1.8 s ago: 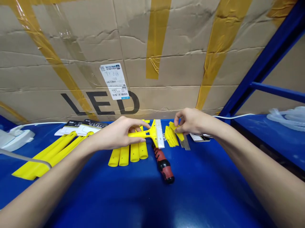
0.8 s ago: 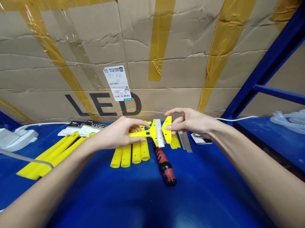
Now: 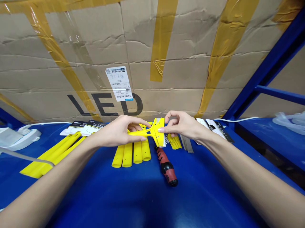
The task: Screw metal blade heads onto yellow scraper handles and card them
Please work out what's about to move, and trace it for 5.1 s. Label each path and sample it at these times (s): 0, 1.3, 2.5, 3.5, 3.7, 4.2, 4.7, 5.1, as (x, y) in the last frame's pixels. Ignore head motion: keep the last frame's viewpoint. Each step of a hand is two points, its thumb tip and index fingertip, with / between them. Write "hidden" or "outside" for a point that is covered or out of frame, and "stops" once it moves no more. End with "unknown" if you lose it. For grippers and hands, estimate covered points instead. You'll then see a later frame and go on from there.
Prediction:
yellow scraper handle with metal blade: (142, 133) (139, 132) (139, 132) (137, 131) (137, 132) (136, 133) (135, 131) (134, 131)
yellow plastic clamp plate: (160, 132) (156, 131) (154, 132) (152, 131) (151, 132) (148, 134) (146, 132) (146, 132)
left hand: (148, 139)/(151, 127) (145, 139)/(149, 127) (152, 134)/(142, 138) (149, 132)/(141, 137) (149, 132)/(139, 137) (147, 134)/(136, 140) (144, 133)/(134, 139) (143, 133)/(133, 138)
right hand: (159, 133)/(168, 123) (156, 131)/(163, 118) (152, 134)/(157, 133) (152, 135)/(158, 136) (152, 136)/(158, 139) (173, 141)/(170, 142) (166, 147)/(167, 144) (165, 144)/(164, 144)

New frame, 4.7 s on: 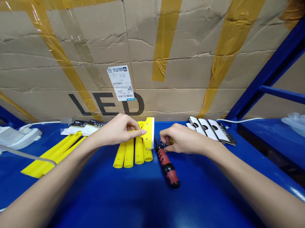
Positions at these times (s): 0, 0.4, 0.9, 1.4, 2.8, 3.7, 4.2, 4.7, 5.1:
yellow scraper handle with metal blade: (137, 131) (136, 131) (136, 133) (138, 135) (136, 132) (125, 139) (125, 140) (124, 139) (130, 140)
yellow plastic clamp plate: (148, 132) (148, 132) (148, 136) (150, 141) (148, 136) (145, 134) (147, 134) (147, 134) (152, 134)
left hand: (146, 134)/(136, 139) (145, 134)/(134, 139) (145, 138)/(132, 141) (151, 140)/(135, 143) (147, 136)/(131, 139) (145, 134)/(132, 143) (147, 135)/(134, 143) (147, 134)/(134, 142) (148, 136)/(137, 142)
right hand: (168, 148)/(169, 145) (167, 144)/(166, 144) (166, 144)/(163, 145) (158, 131)/(161, 137) (159, 133)/(164, 137) (152, 139)/(154, 147) (155, 137)/(156, 147) (154, 139)/(150, 140) (159, 118)/(164, 129)

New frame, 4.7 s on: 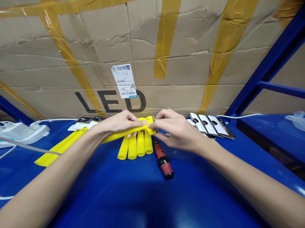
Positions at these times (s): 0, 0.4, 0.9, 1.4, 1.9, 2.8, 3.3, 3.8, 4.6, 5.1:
yellow scraper handle with metal blade: (129, 132) (134, 133) (147, 130) (152, 128) (140, 139) (127, 140) (128, 142) stops
yellow plastic clamp plate: (150, 127) (155, 127) (164, 130) (169, 127) (160, 121) (148, 120) (150, 122) (150, 121) (150, 122) (151, 124)
left hand: (149, 127)/(137, 135) (151, 129)/(140, 134) (160, 133)/(157, 123) (151, 135)/(170, 138) (158, 132)/(160, 122) (142, 126)/(143, 118) (145, 128)/(146, 121) (144, 128)/(144, 121) (145, 128)/(144, 121) (146, 129)/(146, 122)
right hand: (156, 131)/(153, 132) (160, 113)/(165, 123) (161, 131)/(166, 130) (168, 127)/(171, 127) (169, 115)/(175, 122) (172, 140)/(167, 143) (175, 139)/(170, 142) (179, 137)/(176, 139) (173, 131)/(168, 128) (163, 127)/(164, 125)

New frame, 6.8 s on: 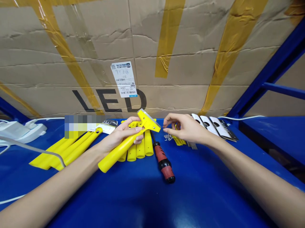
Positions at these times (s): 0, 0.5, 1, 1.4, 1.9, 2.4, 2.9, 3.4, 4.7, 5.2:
yellow scraper handle with metal blade: (126, 144) (125, 143) (130, 150) (132, 153) (132, 153) (132, 153) (130, 152) (120, 139) (122, 154) (121, 153)
yellow plastic clamp plate: (148, 122) (146, 121) (153, 128) (157, 131) (158, 131) (159, 130) (157, 130) (140, 116) (142, 124) (141, 124)
red and black screwdriver: (163, 161) (163, 161) (163, 161) (163, 161) (163, 161) (163, 161) (163, 161) (163, 160) (197, 136) (199, 134)
small silver screw: (154, 128) (152, 126) (159, 135) (162, 138) (163, 138) (164, 137) (163, 137) (147, 121) (149, 130) (149, 128)
small silver screw: hidden hidden (157, 124) (154, 127) hidden hidden hidden (137, 113) (139, 123) (138, 122)
left hand: (143, 129)/(142, 120) (142, 129)/(141, 120) (149, 134)/(148, 125) (152, 136)/(151, 129) (152, 137)/(152, 130) (153, 136)/(154, 129) (150, 137)/(152, 128) (137, 122)/(135, 114) (140, 132)/(137, 125) (138, 132)/(135, 124)
right hand: (164, 130)/(165, 127) (168, 140)/(168, 142) (160, 122)/(166, 121) (159, 127)/(161, 125) (155, 127)/(156, 116) (154, 126)/(154, 119) (156, 124)/(159, 113) (157, 159)/(163, 151) (195, 137)/(192, 129) (198, 138)/(195, 130)

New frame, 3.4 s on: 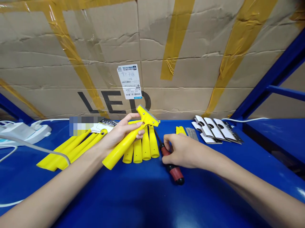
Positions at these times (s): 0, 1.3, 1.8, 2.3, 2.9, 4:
yellow scraper handle with metal blade: (128, 141) (131, 156) (129, 155) (133, 160) (141, 162) (142, 167)
yellow plastic clamp plate: (147, 118) (149, 126) (148, 126) (151, 126) (153, 128) (154, 131)
red and black screwdriver: (170, 162) (206, 138) (208, 137) (209, 138) (201, 135) (202, 136)
small silver screw: (154, 123) (156, 132) (156, 130) (158, 132) (159, 133) (160, 135)
small silver screw: (144, 115) (146, 125) (145, 124) (149, 125) (152, 126) (153, 129)
left hand: (144, 124)/(142, 116) (148, 134)/(144, 127) (146, 134)/(141, 126) (151, 135)/(145, 129) (157, 138)/(149, 131) (160, 140)/(148, 132)
right hand: (164, 161)/(170, 153) (203, 139)/(200, 132) (206, 141)/(203, 132) (207, 138)/(202, 130) (214, 124)/(206, 130) (216, 123)/(213, 129)

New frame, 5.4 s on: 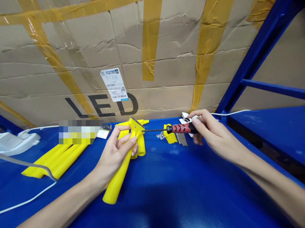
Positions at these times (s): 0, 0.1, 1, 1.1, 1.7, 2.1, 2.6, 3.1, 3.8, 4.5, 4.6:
small silver screw: (135, 125) (132, 124) (136, 127) (135, 126) (133, 125) (132, 125) (132, 124) (139, 131) (134, 129) stops
right hand: (193, 119)/(190, 122) (189, 126)/(186, 118) (193, 119)/(192, 120) (190, 122)/(187, 118) (190, 123)/(191, 120) (187, 126)/(187, 123) (186, 122)/(185, 123) (189, 129)/(189, 122) (191, 123)/(188, 121) (189, 120)/(188, 125) (191, 120)/(185, 124)

